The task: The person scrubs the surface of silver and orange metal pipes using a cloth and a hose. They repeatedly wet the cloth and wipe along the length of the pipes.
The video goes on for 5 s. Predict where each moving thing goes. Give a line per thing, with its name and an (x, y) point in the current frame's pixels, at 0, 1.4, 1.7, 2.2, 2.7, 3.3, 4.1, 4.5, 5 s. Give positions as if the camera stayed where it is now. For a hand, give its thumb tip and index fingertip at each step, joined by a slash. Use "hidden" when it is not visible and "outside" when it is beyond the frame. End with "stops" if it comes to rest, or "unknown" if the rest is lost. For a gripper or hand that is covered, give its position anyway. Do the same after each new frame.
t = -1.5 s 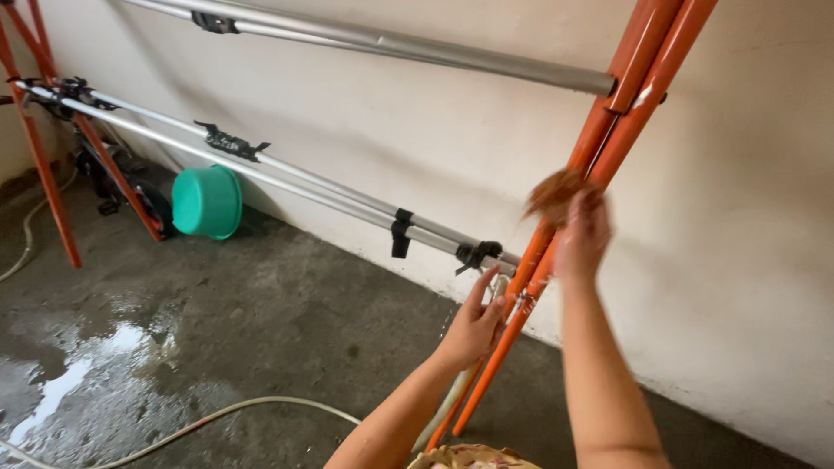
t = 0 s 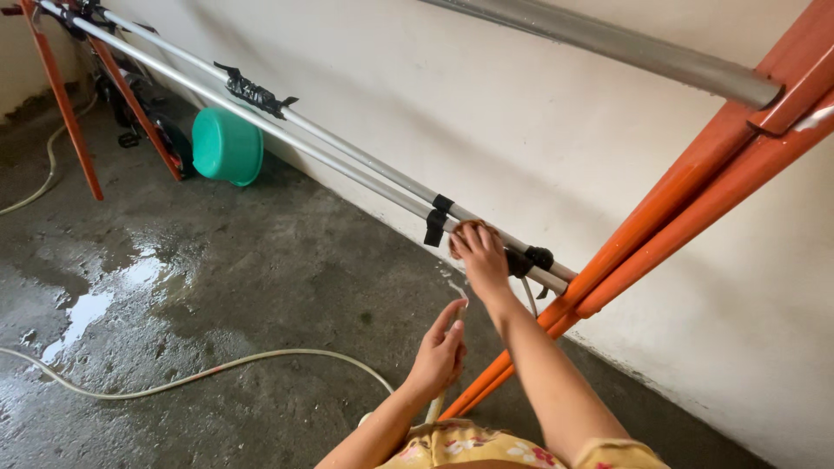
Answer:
brown scrubbing cloth: (461, 236) (613, 290) (524, 340) (464, 344) (416, 345) (362, 321) (421, 207) (335, 159) (388, 187)
beige garden hose: (248, 358) (270, 369) (194, 417) outside (131, 451) (93, 422) (127, 335) (121, 302) (99, 277)
left hand: (460, 322)/(465, 300) (522, 339)/(530, 318) (541, 335)/(499, 315) (453, 345)/(472, 342) (391, 333)/(410, 328) (353, 319)/(354, 311) (423, 229)/(423, 210) (334, 171)/(335, 164) (396, 215)/(400, 197)
right hand: (469, 251)/(454, 234) (595, 292)/(603, 271) (570, 333)/(558, 315) (476, 354)/(474, 349) (452, 302)/(449, 295) (435, 263)/(434, 265) (418, 219)/(412, 215) (378, 219)/(373, 219) (399, 200)/(398, 199)

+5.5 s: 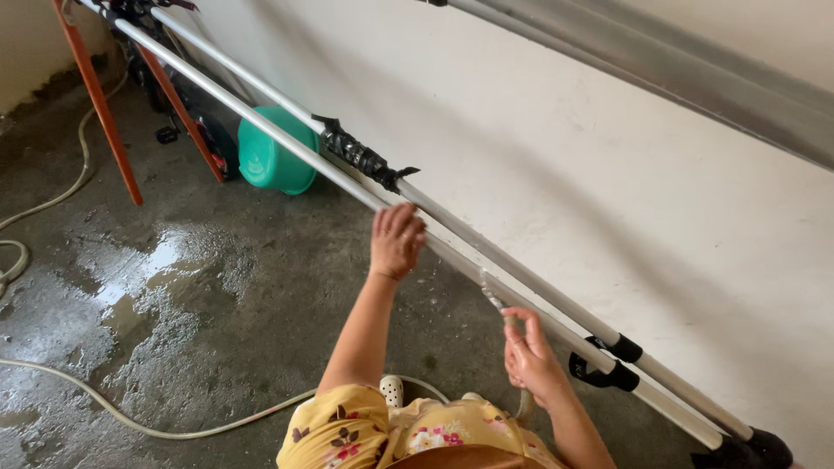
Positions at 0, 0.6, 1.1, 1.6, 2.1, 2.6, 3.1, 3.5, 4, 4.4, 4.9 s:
brown scrubbing cloth: (409, 216) (476, 274) (368, 199) (496, 267) (625, 342) (619, 345) (479, 271) (514, 303) (479, 277) (512, 322) (448, 316)
beige garden hose: (150, 433) (119, 446) (395, 354) (445, 371) (419, 379) (362, 416) (271, 451) (277, 445) outside outside outside
left hand: (423, 230)/(424, 222) (484, 303)/(491, 283) (392, 223)/(392, 207) (506, 282)/(515, 275) (632, 364)/(638, 339) (629, 375)/(635, 351) (492, 286)/(492, 271) (517, 313)/(520, 306) (492, 293)/(497, 285) (502, 301)/(504, 309) (439, 300)/(450, 304)
right hand: (508, 326)/(502, 315) (464, 315)/(461, 305) (483, 315)/(482, 304) (522, 350)/(522, 340) (643, 428)/(639, 413) (606, 414)/(597, 395) (545, 380)/(537, 366) (491, 365)/(484, 351) (544, 391)/(539, 371) (513, 385)/(507, 367) (480, 383)/(473, 367)

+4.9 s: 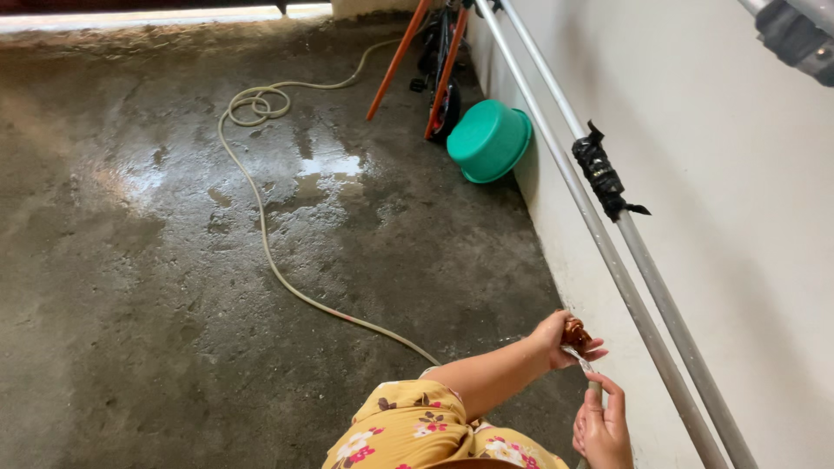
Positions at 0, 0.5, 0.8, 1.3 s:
brown scrubbing cloth: (576, 335) (563, 324) (501, 297) (491, 295)
left hand: (577, 316)/(584, 327) (574, 311)/(572, 314) (493, 264)/(495, 282) (487, 266)/(488, 278)
right hand: (589, 391)/(587, 378) (577, 389)/(577, 374) (552, 376)/(551, 363) (535, 366)/(534, 349)

